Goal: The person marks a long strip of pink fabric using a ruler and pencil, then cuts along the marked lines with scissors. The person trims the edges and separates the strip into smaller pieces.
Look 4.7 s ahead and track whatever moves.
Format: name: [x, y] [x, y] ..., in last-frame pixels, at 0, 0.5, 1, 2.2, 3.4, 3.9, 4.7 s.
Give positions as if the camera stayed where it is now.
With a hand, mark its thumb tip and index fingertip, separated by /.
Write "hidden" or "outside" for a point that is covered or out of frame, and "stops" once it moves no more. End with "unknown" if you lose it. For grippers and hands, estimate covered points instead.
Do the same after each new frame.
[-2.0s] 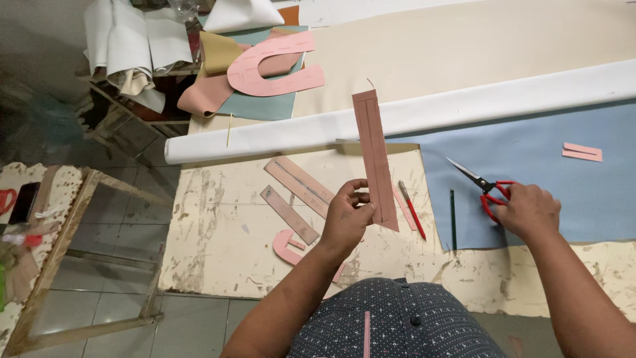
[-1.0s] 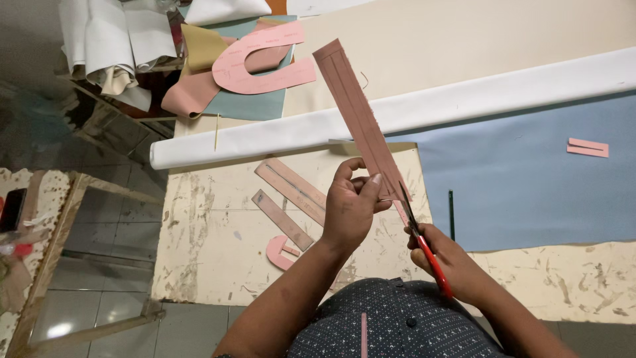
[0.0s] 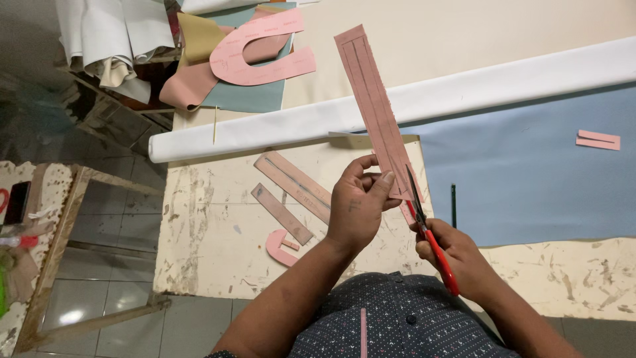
long pink marked fabric strip: [374, 112] [374, 115] [370, 122] [363, 130] [363, 149] [362, 154] [361, 158]
red-handled scissors: [422, 223] [422, 222] [420, 231] [415, 236] [411, 244] stops
left hand: [388, 174]/[385, 160] [388, 175]/[385, 162] [390, 190]/[385, 173] [383, 196]/[380, 179] [384, 206]/[387, 199] [383, 207]/[387, 204] [380, 204]/[382, 197]
right hand: [419, 245]/[413, 233] [417, 244]/[414, 237] [416, 254]/[409, 237] [409, 257]/[409, 251] [397, 264]/[403, 257] [398, 266]/[403, 266] [396, 265]/[405, 269]

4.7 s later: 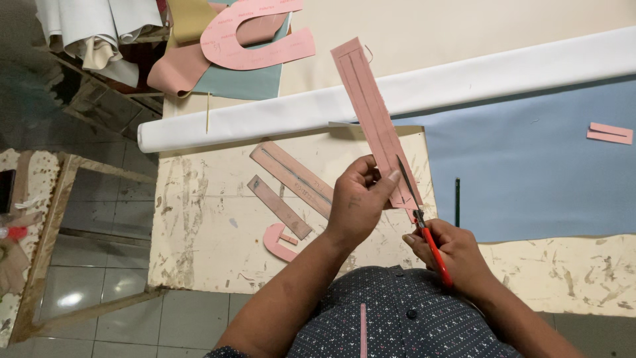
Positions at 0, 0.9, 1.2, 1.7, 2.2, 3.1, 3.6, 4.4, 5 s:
long pink marked fabric strip: [376, 123] [382, 146] [383, 148] [391, 146] [397, 166] [396, 172] [395, 176] [406, 191] [403, 194]
left hand: [395, 173]/[397, 166] [397, 185]/[401, 180] [399, 184]/[402, 179] [393, 177]/[397, 166] [405, 191]/[410, 188] [398, 178]/[403, 174] [389, 163]/[393, 157] [402, 178]/[407, 173] [390, 163]/[396, 159]
right hand: [408, 239]/[416, 244] [408, 243]/[410, 243] [408, 245]/[413, 249] [408, 248]/[412, 240] [414, 246]/[412, 229] [412, 243]/[415, 242] [413, 244]/[416, 244] [417, 240]/[417, 236] [412, 242]/[412, 235]

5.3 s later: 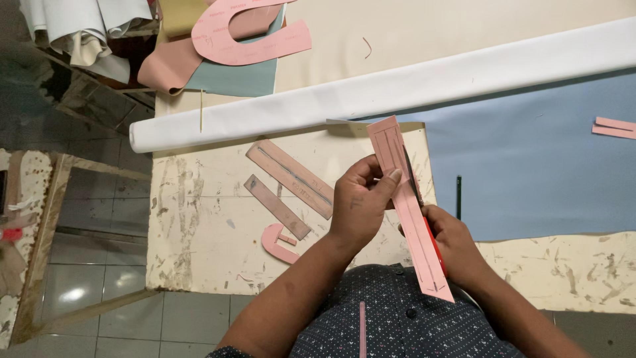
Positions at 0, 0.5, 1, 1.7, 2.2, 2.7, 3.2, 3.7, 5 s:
long pink marked fabric strip: [408, 208] [407, 209] [406, 216] [416, 236] [419, 237] [419, 255] [331, 102] [357, 103] [353, 108]
red-handled scissors: [422, 208] [422, 208] [420, 211] [422, 205] [415, 198] [418, 201] [433, 197] [405, 215] [404, 213]
left hand: [397, 172]/[402, 167] [395, 173]/[400, 168] [384, 159]/[388, 147] [397, 174]/[400, 163] [391, 171]/[394, 160] [396, 176]/[401, 164] [356, 163]/[356, 153] [375, 171]/[378, 158] [374, 172]/[378, 160]
right hand: [410, 228]/[409, 223] [409, 229]/[410, 231] [409, 231]/[409, 230] [409, 224]/[409, 221] [407, 227]/[405, 223] [406, 224]/[411, 221] [418, 208]/[415, 216] [393, 234]/[397, 224] [391, 231]/[398, 238]

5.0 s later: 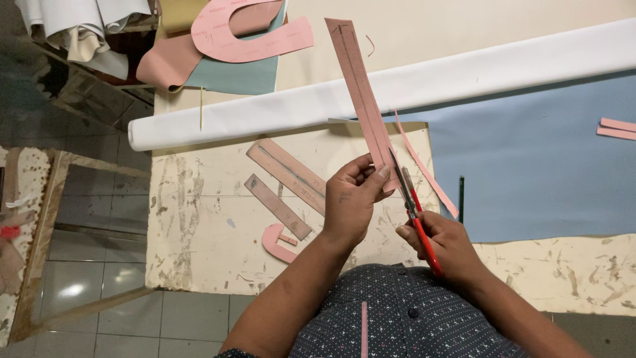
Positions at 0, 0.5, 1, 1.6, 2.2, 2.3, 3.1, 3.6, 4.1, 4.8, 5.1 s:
long pink marked fabric strip: [363, 104] [365, 114] [371, 126] [370, 130] [379, 147] [379, 147] [386, 158] [390, 167] [388, 174] [399, 195] [398, 197]
left hand: [384, 169]/[387, 157] [383, 167]/[384, 151] [390, 174]/[389, 158] [385, 168]/[382, 153] [391, 175]/[391, 156] [390, 175]/[390, 156] [390, 171]/[389, 150] [394, 177]/[395, 159] [383, 163]/[380, 146] [393, 176]/[392, 154] [391, 176]/[391, 156]
right hand: [400, 229]/[406, 236] [397, 232]/[404, 230] [399, 230]/[408, 234] [399, 232]/[408, 240] [400, 227]/[401, 230] [401, 227]/[402, 230] [399, 227]/[400, 227] [403, 227]/[401, 221] [402, 233]/[405, 233] [403, 230]/[401, 224] [404, 230]/[401, 228]

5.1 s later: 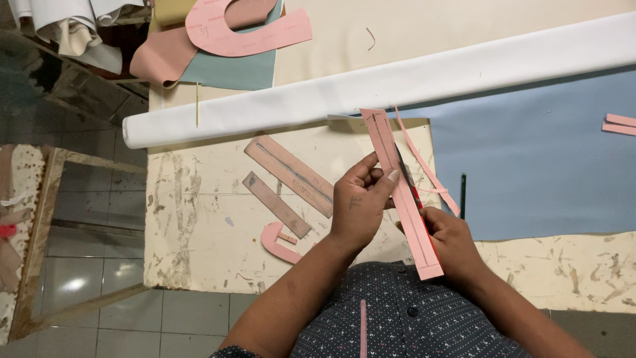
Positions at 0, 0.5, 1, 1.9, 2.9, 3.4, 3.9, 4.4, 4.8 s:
long pink marked fabric strip: [401, 194] [409, 210] [412, 216] [410, 221] [420, 235] [372, 176] [400, 166] stops
red-handled scissors: [419, 206] [418, 200] [419, 200] [412, 200] [421, 200] [442, 195] [436, 198] [431, 196] [430, 196]
left hand: [395, 173]/[394, 151] [390, 162]/[399, 170] [393, 166]/[402, 173] [383, 160]/[392, 169] [396, 169]/[407, 177] [382, 140]/[392, 130] [405, 166]/[409, 152] stops
right hand: [407, 227]/[404, 225] [405, 225]/[405, 221] [408, 223]/[406, 223] [401, 224]/[404, 222] [406, 218]/[408, 219] [424, 209]/[429, 207] [421, 221]/[424, 208] stops

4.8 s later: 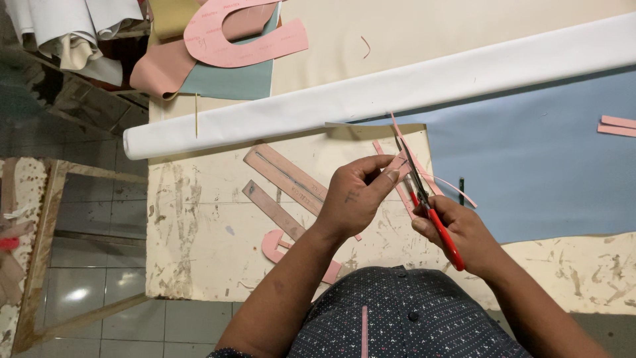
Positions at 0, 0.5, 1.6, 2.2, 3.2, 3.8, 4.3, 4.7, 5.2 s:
long pink marked fabric strip: [394, 173] [397, 179] [396, 193] [398, 191] [430, 228] [391, 210] [400, 162] [392, 156] [360, 147]
red-handled scissors: [425, 201] [430, 205] [433, 211] [438, 212] [492, 248] [527, 206] [458, 196] [463, 203] [439, 224]
left hand: [399, 172]/[404, 163] [403, 176]/[408, 168] [402, 197]/[399, 196] [399, 196]/[395, 196] [404, 194]/[403, 183] [427, 223]/[438, 222] [411, 203]/[415, 199] [414, 197]/[418, 200] [409, 177]/[413, 181]
right hand: [415, 222]/[419, 217] [414, 225]/[422, 228] [422, 237]/[436, 234] [424, 233]/[444, 241] [465, 279]/[469, 259] [483, 231]/[490, 216] [426, 225]/[434, 212] [436, 222]/[439, 218] [431, 244]/[428, 232]

